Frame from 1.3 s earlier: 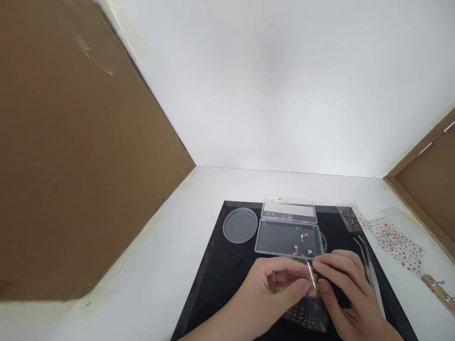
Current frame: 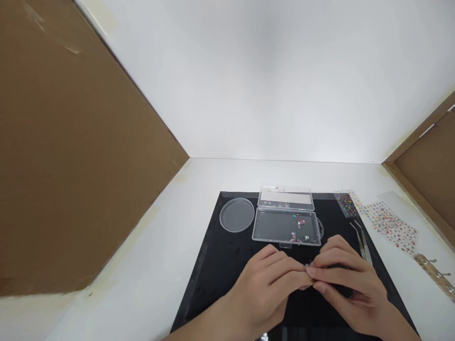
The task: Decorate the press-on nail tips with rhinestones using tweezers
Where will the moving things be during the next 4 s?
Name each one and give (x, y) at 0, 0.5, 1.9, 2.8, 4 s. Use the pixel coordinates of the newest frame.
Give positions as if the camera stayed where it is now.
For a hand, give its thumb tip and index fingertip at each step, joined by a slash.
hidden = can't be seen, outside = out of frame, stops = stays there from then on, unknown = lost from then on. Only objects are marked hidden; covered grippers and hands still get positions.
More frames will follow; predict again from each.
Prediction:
clear sheet of small nail stickers: (307, 269) (297, 275) (246, 202) stops
left hand: (289, 274)/(312, 285) (292, 257)/(299, 255) (319, 290)/(320, 285) (301, 252)/(318, 272) (314, 314)/(325, 266)
right hand: (318, 274)/(308, 277) (334, 257)/(325, 263) (303, 275)/(311, 260) (315, 261)/(312, 257) (317, 267)/(318, 271)

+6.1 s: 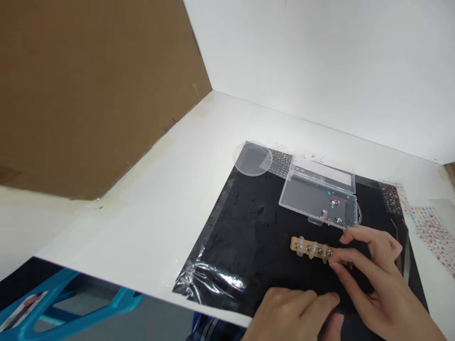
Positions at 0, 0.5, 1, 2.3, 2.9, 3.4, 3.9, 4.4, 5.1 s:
left hand: (334, 308)/(339, 303) (329, 299)/(332, 275) (328, 296)/(329, 267) (329, 299)/(329, 270) (326, 299)/(330, 271) (322, 299)/(329, 272) (322, 301)/(329, 275) (319, 298)/(328, 274) (315, 318)/(328, 278)
right hand: (341, 259)/(332, 259) (338, 258)/(330, 255) (341, 258)/(331, 257) (346, 260)/(335, 260) (348, 266)/(331, 261) (351, 266)/(332, 262) (348, 264)/(330, 261) (349, 266)/(327, 261) (380, 235)/(369, 230)

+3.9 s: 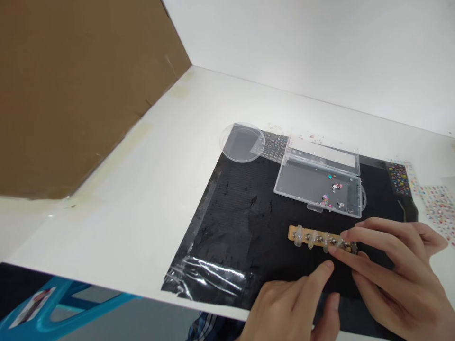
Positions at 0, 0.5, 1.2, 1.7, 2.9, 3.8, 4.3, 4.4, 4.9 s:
clear sheet of small nail stickers: (269, 145) (269, 145) (269, 145) (269, 145) (274, 143) (371, 216) (367, 217) (368, 217) (362, 234)
round clear plastic lid: (242, 142) (242, 142) (242, 142) (252, 143) (218, 138) stops
left hand: (324, 294)/(332, 265) (321, 291)/(331, 265) (316, 325)/(331, 276) (268, 158)/(243, 120) (281, 151)/(282, 131) (380, 219)/(348, 187) (361, 213)/(363, 176) (361, 214)/(368, 175) (420, 230)/(365, 192)
right hand: (353, 253)/(333, 251) (354, 255)/(330, 251) (391, 221)/(378, 216) (423, 202)/(394, 191) (380, 197)/(357, 193) (418, 242)/(394, 189) (412, 219)/(408, 176) (411, 222)/(399, 178) (407, 227)/(382, 191)

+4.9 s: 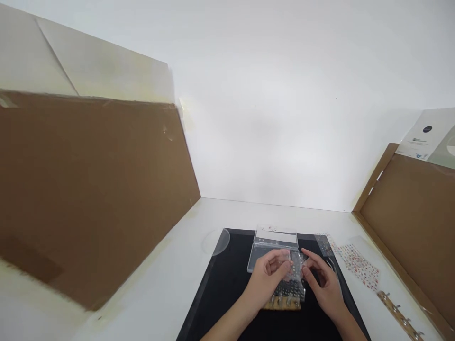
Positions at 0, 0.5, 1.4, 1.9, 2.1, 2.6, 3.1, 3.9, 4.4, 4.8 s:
clear sheet of small nail stickers: (290, 278) (291, 279) (293, 274) (294, 279) (294, 281) (296, 284) (297, 286) (299, 278) stops
left hand: (292, 261)/(290, 253) (294, 263)/(290, 254) (296, 266)/(293, 265) (300, 273)/(299, 274) (299, 272)/(300, 275) (293, 264)/(297, 275) (301, 280)/(302, 276) (303, 277)/(303, 281) (297, 280)/(306, 284) (293, 279)/(301, 287)
right hand: (304, 266)/(299, 250) (303, 266)/(297, 254) (305, 265)/(299, 257) (304, 270)/(298, 260) (303, 271)/(296, 264) (305, 272)/(300, 261) (306, 273)/(300, 261) (307, 272)/(303, 260) (305, 277)/(299, 274) (304, 279)/(297, 280)

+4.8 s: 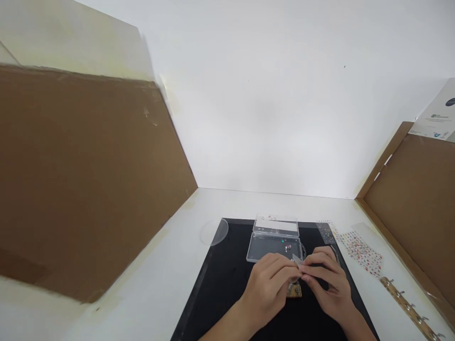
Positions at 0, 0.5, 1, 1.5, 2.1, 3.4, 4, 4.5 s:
clear sheet of small nail stickers: (297, 266) (297, 266) (298, 262) (301, 267) (304, 270) (307, 285) (308, 286) (308, 289)
left hand: (293, 270)/(302, 277) (293, 271)/(300, 276) (293, 269)/(302, 277) (296, 259)/(297, 281) (306, 277)/(302, 260) (303, 282)/(307, 278) (302, 282)/(307, 282) (302, 283)/(305, 285)
right hand: (305, 269)/(297, 271) (304, 269)/(297, 272) (303, 272)/(297, 268) (299, 275)/(299, 258) (309, 270)/(306, 250) (310, 284)/(313, 287) (308, 284)/(312, 288) (308, 286)/(312, 290)

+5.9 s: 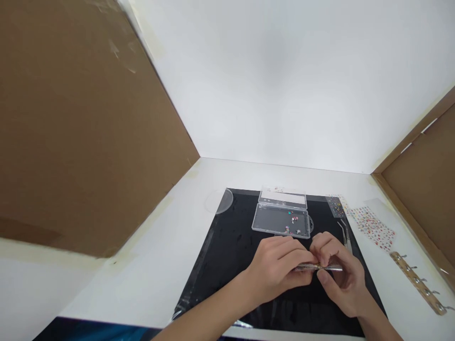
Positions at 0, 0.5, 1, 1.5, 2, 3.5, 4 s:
clear sheet of small nail stickers: (318, 267) (319, 268) (310, 259) (305, 260) (305, 257) (311, 246) (306, 254)
left hand: (316, 263)/(316, 265) (317, 266)/(316, 264) (312, 261)/(320, 254) (309, 245)/(304, 226) (312, 253)/(309, 250) (315, 248)/(314, 249) (313, 253)/(313, 256)
right hand: (319, 265)/(324, 271) (319, 266)/(323, 272) (322, 257)/(323, 264) (316, 240)/(316, 235) (317, 239)/(316, 237) (318, 240)/(313, 243) (321, 256)/(318, 242)

